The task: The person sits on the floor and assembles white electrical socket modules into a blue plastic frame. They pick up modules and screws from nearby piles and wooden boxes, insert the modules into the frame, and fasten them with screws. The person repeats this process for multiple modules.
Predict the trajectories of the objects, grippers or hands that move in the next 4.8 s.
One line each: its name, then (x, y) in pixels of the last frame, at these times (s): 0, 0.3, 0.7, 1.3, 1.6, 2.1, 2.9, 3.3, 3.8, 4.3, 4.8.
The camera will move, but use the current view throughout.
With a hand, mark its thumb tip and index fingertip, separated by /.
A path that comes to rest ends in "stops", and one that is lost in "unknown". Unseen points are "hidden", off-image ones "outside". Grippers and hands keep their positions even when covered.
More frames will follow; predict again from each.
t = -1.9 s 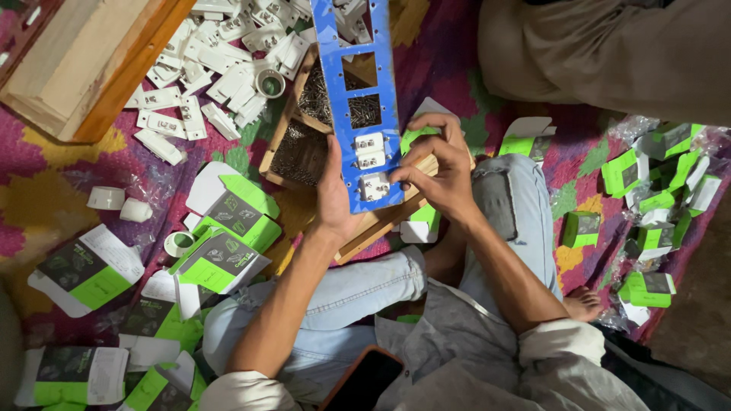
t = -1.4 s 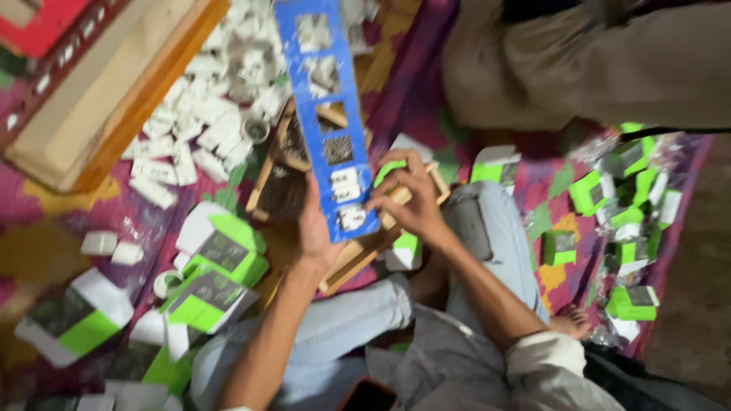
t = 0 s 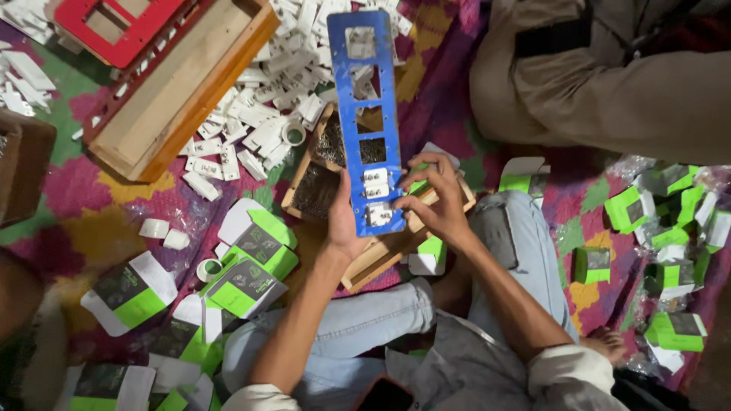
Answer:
blue plastic switchboard frame: (369, 122) (390, 115) (359, 132) (276, 115) (292, 113) (335, 114) (346, 118) (346, 118) (345, 117) (352, 117) (353, 124)
left hand: (341, 167)/(389, 164) (385, 186)/(371, 162) (384, 185)/(366, 160) (304, 154)/(285, 134) (319, 157)/(303, 135) (352, 168)/(338, 147) (363, 173)/(349, 153) (362, 175)/(348, 153) (363, 176)/(346, 150) (367, 179)/(342, 143) (415, 218)/(369, 160)
right hand: (393, 205)/(402, 177) (394, 212)/(398, 169) (390, 213)/(390, 166) (353, 169)/(346, 145) (347, 170)/(343, 151) (385, 170)/(382, 162) (371, 174)/(369, 156) (377, 175)/(371, 156) (373, 171)/(370, 158) (381, 170)/(376, 162) (411, 160)/(405, 149)

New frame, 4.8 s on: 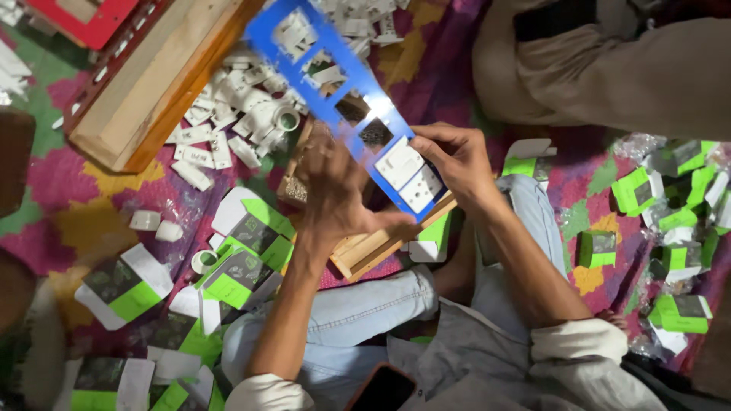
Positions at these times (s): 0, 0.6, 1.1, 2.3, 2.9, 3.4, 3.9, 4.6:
blue plastic switchboard frame: (348, 105) (389, 195) (214, 147) (384, 188) (383, 190) (384, 190) (386, 192) (374, 186)
left hand: (414, 202)/(364, 142) (427, 227)/(425, 170) (175, 173)/(240, 127) (349, 165)/(404, 167) (350, 168)/(402, 170) (349, 168)/(403, 174) (354, 170)/(404, 176) (333, 163)/(390, 158)
right hand: (410, 142)/(404, 131) (441, 151)/(429, 140) (358, 184)/(349, 169) (419, 178)/(423, 172) (409, 174)/(408, 163) (405, 172)/(404, 160) (405, 173)/(411, 161) (388, 202)/(396, 169)

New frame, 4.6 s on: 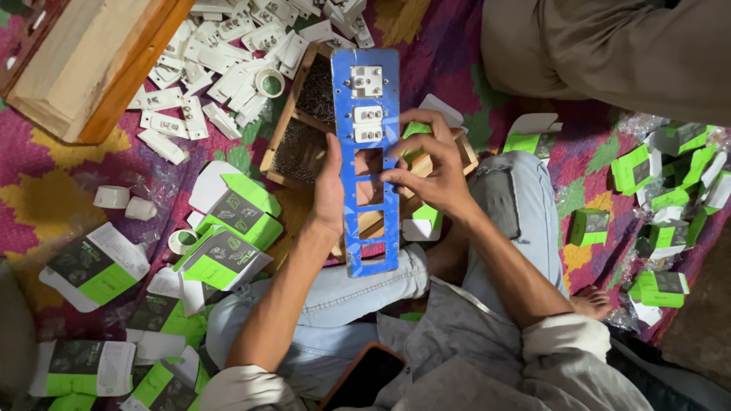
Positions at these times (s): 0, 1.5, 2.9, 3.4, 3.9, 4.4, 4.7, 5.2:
blue plastic switchboard frame: (368, 162) (356, 149) (380, 152) (361, 136) (355, 130) (348, 120) (347, 127) (350, 136)
left hand: (323, 136)/(386, 131) (325, 152)/(355, 129) (361, 148)/(359, 131) (338, 134)/(324, 109) (332, 125)/(338, 93) (327, 124)/(322, 81) (325, 127)/(324, 89) (331, 141)/(329, 103)
right hand: (383, 180)/(393, 144) (382, 188)/(384, 127) (381, 157)/(391, 125) (371, 186)/(391, 110) (403, 174)/(399, 105) (396, 165)/(416, 102) (436, 95)/(436, 74) unknown

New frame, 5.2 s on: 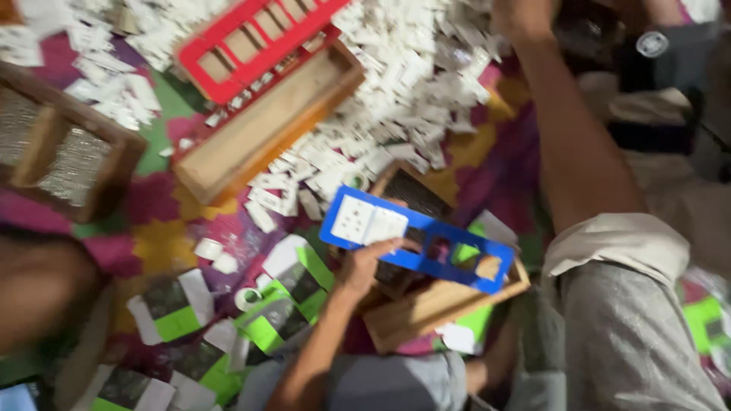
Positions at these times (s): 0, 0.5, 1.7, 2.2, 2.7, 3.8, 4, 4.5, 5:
blue plastic switchboard frame: (413, 239) (406, 226) (340, 175) (367, 203) (378, 210) (440, 255) (438, 257) (441, 264) (426, 233)
white socket module: hidden hidden (311, 185) (364, 204) (377, 210) (443, 256) (443, 257) (446, 266) (424, 233)
left hand: (395, 241)/(399, 208) (394, 231)/(388, 193) (314, 199)/(298, 169) (359, 223)/(331, 177) (370, 228)/(354, 185) (435, 267)/(434, 233) (437, 267)/(437, 237) (436, 277)/(438, 241) (415, 253)/(395, 193)

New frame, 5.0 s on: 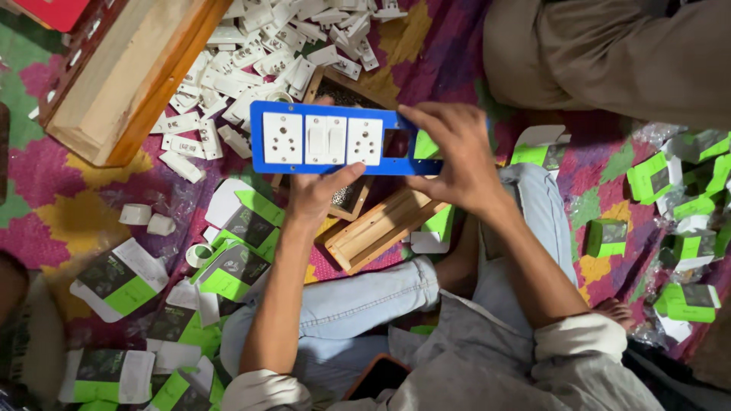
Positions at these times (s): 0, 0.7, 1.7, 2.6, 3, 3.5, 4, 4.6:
blue plastic switchboard frame: (365, 140) (396, 154) (255, 92) (273, 91) stops
white socket module: (364, 142) (388, 158) (257, 95) (275, 95) stops
left hand: (359, 164)/(326, 104) (386, 190)/(381, 143) (220, 113)/(279, 84) (237, 113)/(293, 83) stops
right hand: (409, 180)/(405, 107) (444, 186)/(426, 123) (350, 195)/(341, 188) (350, 194)/(342, 186) (344, 195)/(331, 192) (351, 197)/(341, 188) (341, 203)/(316, 193) (335, 198)/(316, 183)

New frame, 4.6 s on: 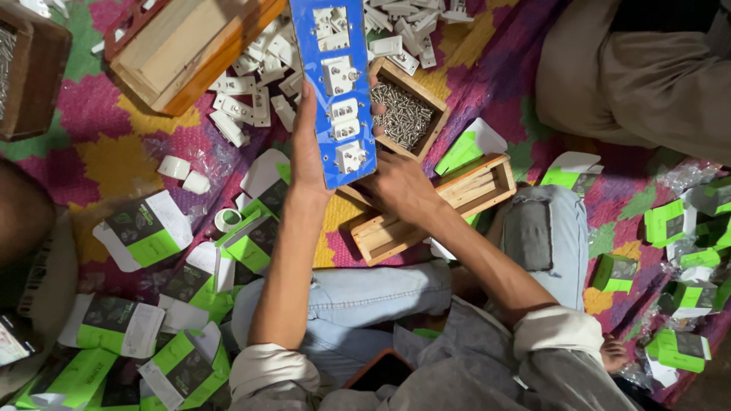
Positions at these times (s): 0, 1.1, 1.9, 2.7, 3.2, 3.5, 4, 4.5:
blue plastic switchboard frame: (337, 71) (433, 126) (439, 137) (448, 139) (441, 136) (427, 123) stops
white socket module: (338, 75) (427, 153) (434, 156) (440, 159) (435, 155) (422, 143) stops
left hand: (302, 86)/(356, 64) (398, 147)/(439, 156) (403, 150)/(442, 165) (410, 151)/(446, 165) (402, 147)/(447, 165) (390, 139)/(438, 146) stops
right hand: (368, 189)/(352, 171) (465, 169)/(466, 158) (456, 167)/(458, 155) (458, 167)/(464, 156) (449, 178)/(472, 158) (433, 195)/(445, 161) (437, 189)/(454, 165) (435, 189)/(451, 167)

